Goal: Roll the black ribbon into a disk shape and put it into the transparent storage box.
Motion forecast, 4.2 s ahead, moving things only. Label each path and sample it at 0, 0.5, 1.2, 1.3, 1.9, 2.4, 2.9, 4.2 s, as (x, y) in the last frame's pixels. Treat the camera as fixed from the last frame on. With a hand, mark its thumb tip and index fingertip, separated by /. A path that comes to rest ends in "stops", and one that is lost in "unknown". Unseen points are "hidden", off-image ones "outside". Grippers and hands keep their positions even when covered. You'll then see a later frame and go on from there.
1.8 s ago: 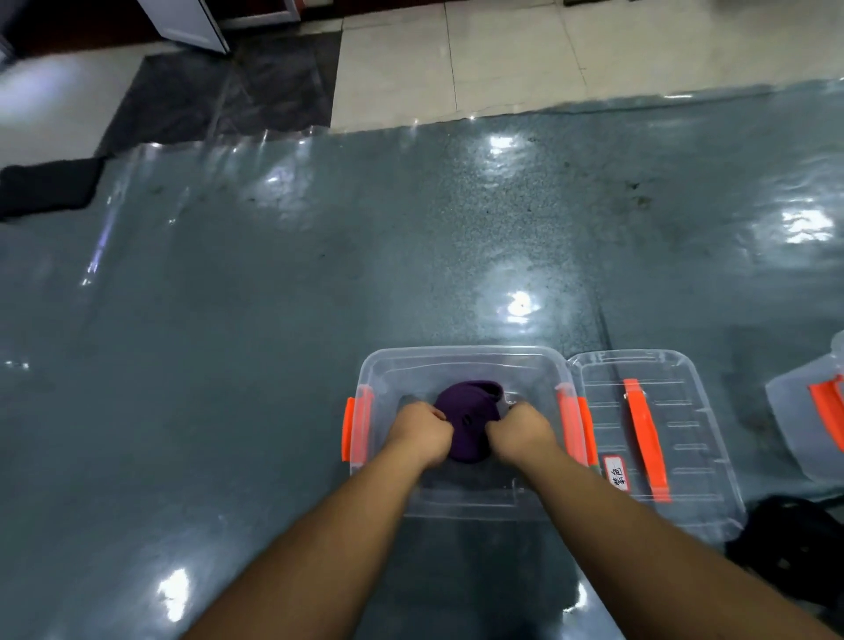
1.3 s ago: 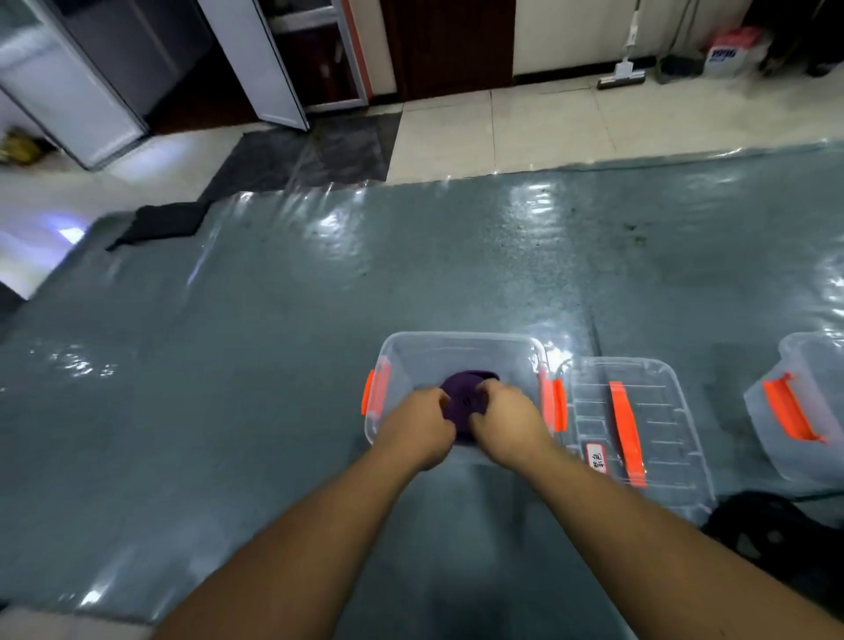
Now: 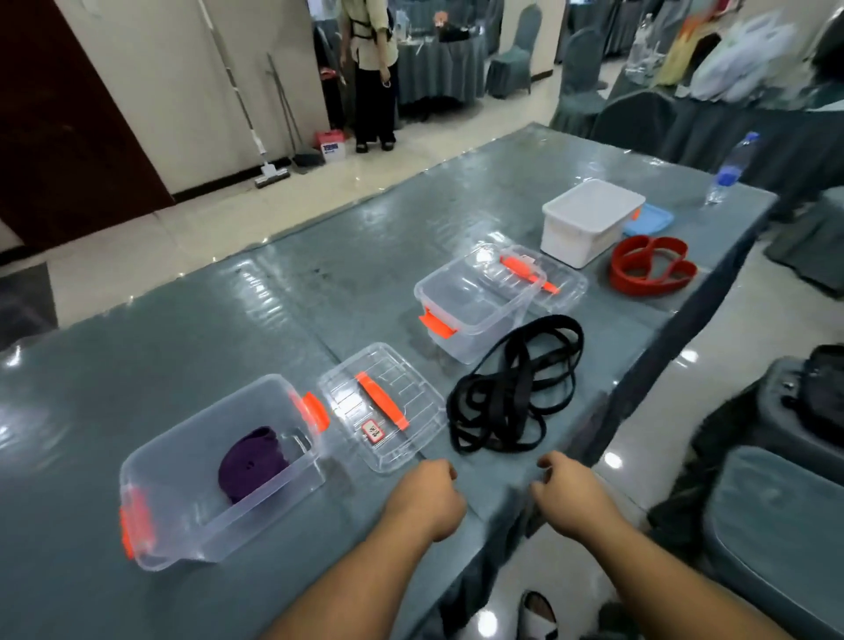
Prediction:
black ribbon: (512, 389) (512, 389) (515, 393) (511, 393) (501, 402) (525, 349) (518, 284) (497, 308)
left hand: (451, 488)/(452, 474) (536, 405)/(532, 399) (529, 361)/(526, 358) (516, 365)/(513, 363) (508, 380)/(499, 383) (533, 218)/(526, 203) (598, 265)/(555, 248) (538, 321)/(514, 293)
right hand: (538, 479)/(540, 460) (606, 403)/(603, 393) (586, 358)/(581, 356) (571, 357)/(564, 351) (534, 337)/(520, 336) (530, 270)/(515, 255) (545, 126)/(538, 142) (561, 185)/(546, 193)

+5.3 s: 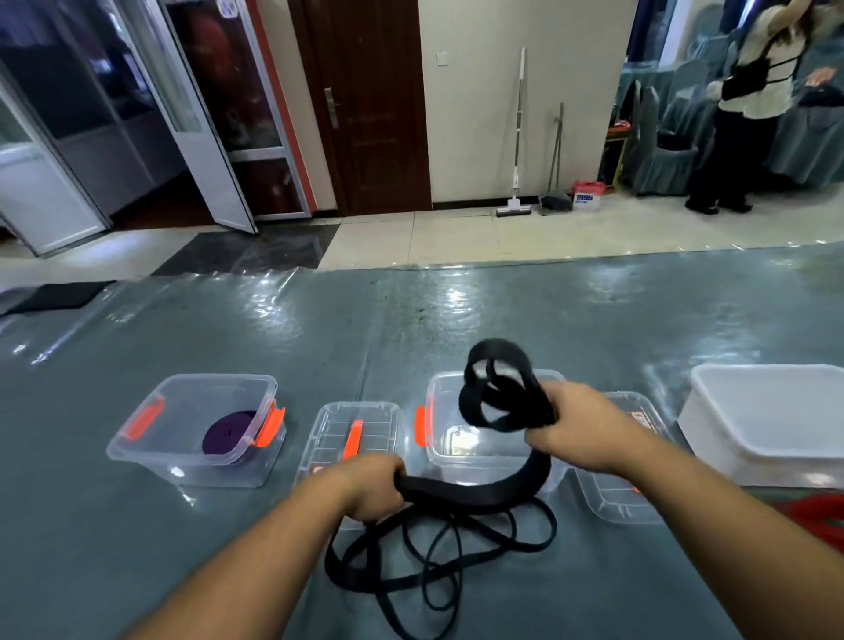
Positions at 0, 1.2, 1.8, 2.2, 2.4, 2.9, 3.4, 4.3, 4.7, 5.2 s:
black ribbon: (464, 496) (495, 528) (529, 337) (565, 279) (565, 255) (569, 227) (555, 214) (552, 191) (537, 183) (550, 176)
left hand: (395, 496)/(400, 495) (488, 354)/(503, 333) (531, 196)/(538, 178) (540, 147)/(574, 119) (543, 119)/(572, 98) (537, 97)/(574, 63) (537, 58)/(536, 63) (518, 68)/(538, 42) (507, 63)/(505, 51) (512, 71)/(514, 67)
right hand: (532, 433)/(532, 424) (497, 395)/(502, 376) (548, 197)/(504, 207) (564, 145)/(528, 165) (568, 125)/(530, 134) (564, 112)/(542, 115) (565, 108)/(527, 127) (566, 45)/(520, 67) (535, 54)/(530, 36) (539, 63)/(552, 57)

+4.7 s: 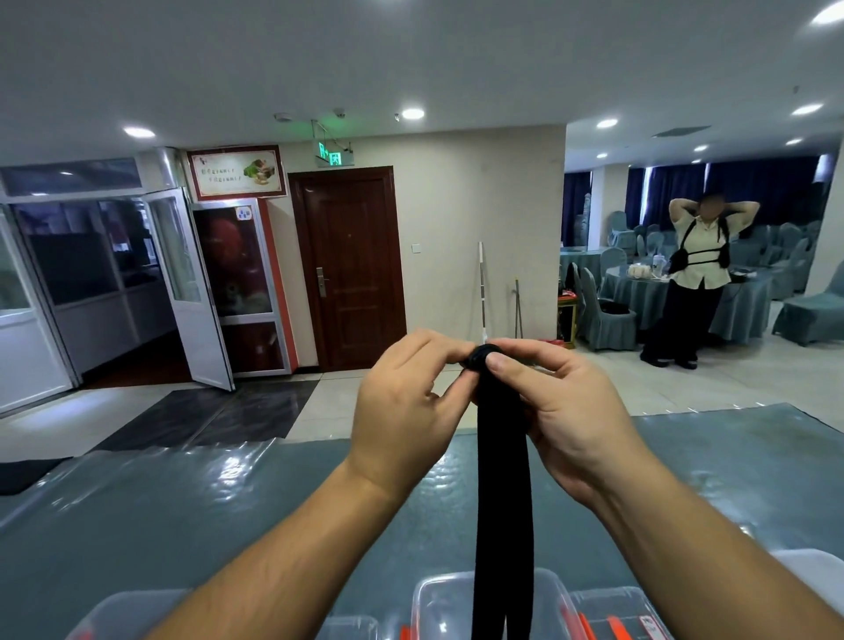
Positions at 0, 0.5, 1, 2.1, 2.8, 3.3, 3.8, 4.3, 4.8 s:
black ribbon: (502, 449) (512, 441) (508, 430) (502, 399) (488, 363) (476, 378) (475, 371) (480, 374) (482, 366)
left hand: (470, 359)/(468, 352) (474, 362)/(476, 358) (474, 365)/(485, 369) (481, 382)/(485, 373) (474, 358)/(485, 346) (471, 371)/(474, 364) (466, 369)/(474, 358) (474, 374)/(480, 357) (479, 363)/(483, 350)
right hand: (490, 360)/(485, 344) (493, 362)/(502, 357) (502, 367)/(501, 343) (495, 395)/(495, 362) (495, 372)/(497, 339) (483, 385)/(485, 350) (490, 378)/(475, 349) (492, 381)/(482, 350) (494, 373)/(484, 338)

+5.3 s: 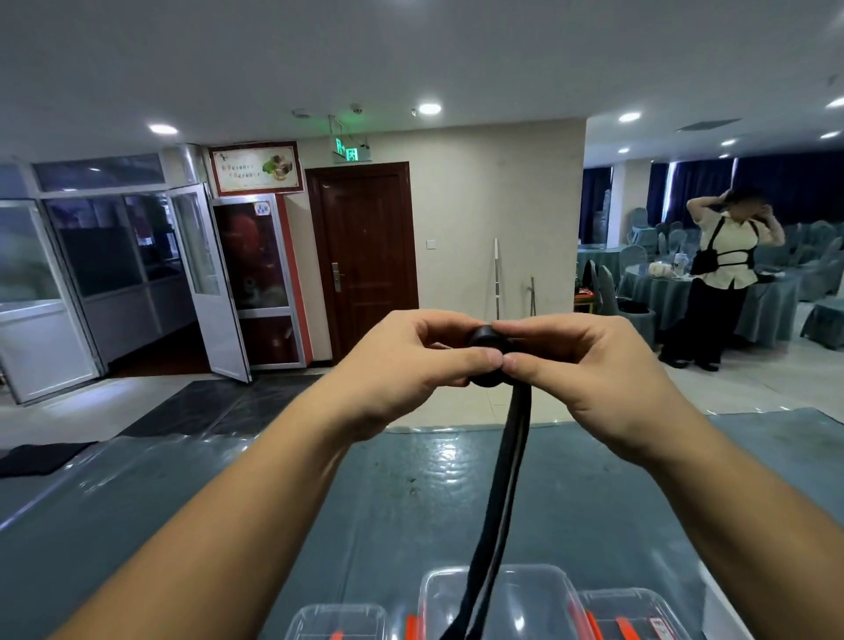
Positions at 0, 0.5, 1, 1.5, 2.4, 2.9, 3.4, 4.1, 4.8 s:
black ribbon: (491, 356) (487, 351) (495, 359) (498, 369) (506, 351) (504, 349) (498, 351) (502, 320) (510, 340)
left hand: (491, 358)/(497, 339) (487, 347)/(492, 333) (487, 345)/(499, 342) (488, 363)/(495, 352) (498, 340)/(507, 332) (498, 332)/(505, 330) (496, 334)/(499, 328) (487, 311)/(496, 305) (503, 324)/(513, 314)
right hand: (506, 363)/(495, 326) (502, 361)/(490, 322) (516, 358)/(506, 326) (512, 370)/(503, 336) (526, 349)/(516, 312) (521, 345)/(513, 314) (521, 350)/(510, 315) (524, 317)/(523, 283) (529, 330)/(522, 297)

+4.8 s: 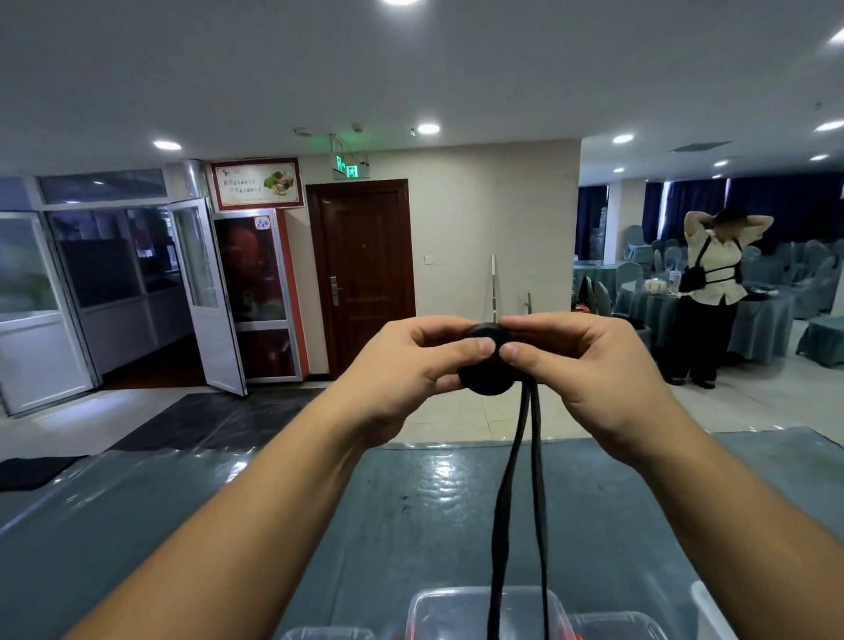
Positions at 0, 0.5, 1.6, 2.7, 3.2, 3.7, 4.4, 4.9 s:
black ribbon: (491, 360) (486, 348) (506, 363) (504, 348) (498, 355) stops
left hand: (484, 345)/(494, 335) (477, 335)/(491, 326) (502, 354)/(503, 340) (495, 335)/(505, 325) (491, 336)/(503, 334) (483, 336)/(494, 334) (490, 352)/(494, 337) (489, 342)/(496, 333)
right hand: (509, 351)/(502, 320) (504, 344)/(502, 312) (524, 352)/(520, 319) (528, 345)/(528, 312) (528, 348)/(527, 320) (521, 351)/(519, 315) (522, 349)/(519, 317) (526, 345)/(526, 313)

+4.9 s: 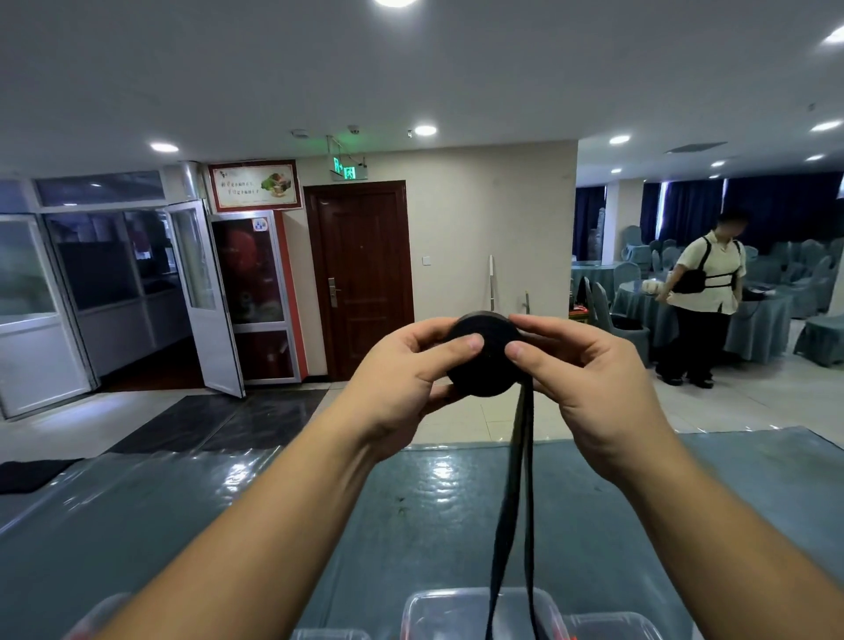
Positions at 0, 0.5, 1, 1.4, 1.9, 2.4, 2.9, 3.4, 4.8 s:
left hand: (477, 345)/(485, 335) (473, 343)/(486, 341) (476, 348)/(483, 343) (473, 350)/(482, 344) (481, 364)/(484, 345) (481, 348)/(487, 337) (474, 334)/(483, 328) (470, 329)/(479, 323) (476, 336)/(485, 334)
right hand: (513, 348)/(513, 316) (516, 358)/(513, 323) (519, 354)/(514, 323) (516, 345)/(512, 315) (514, 353)/(504, 320) (516, 342)/(508, 314) (515, 340)/(507, 311) (517, 331)/(513, 305) (520, 345)/(518, 312)

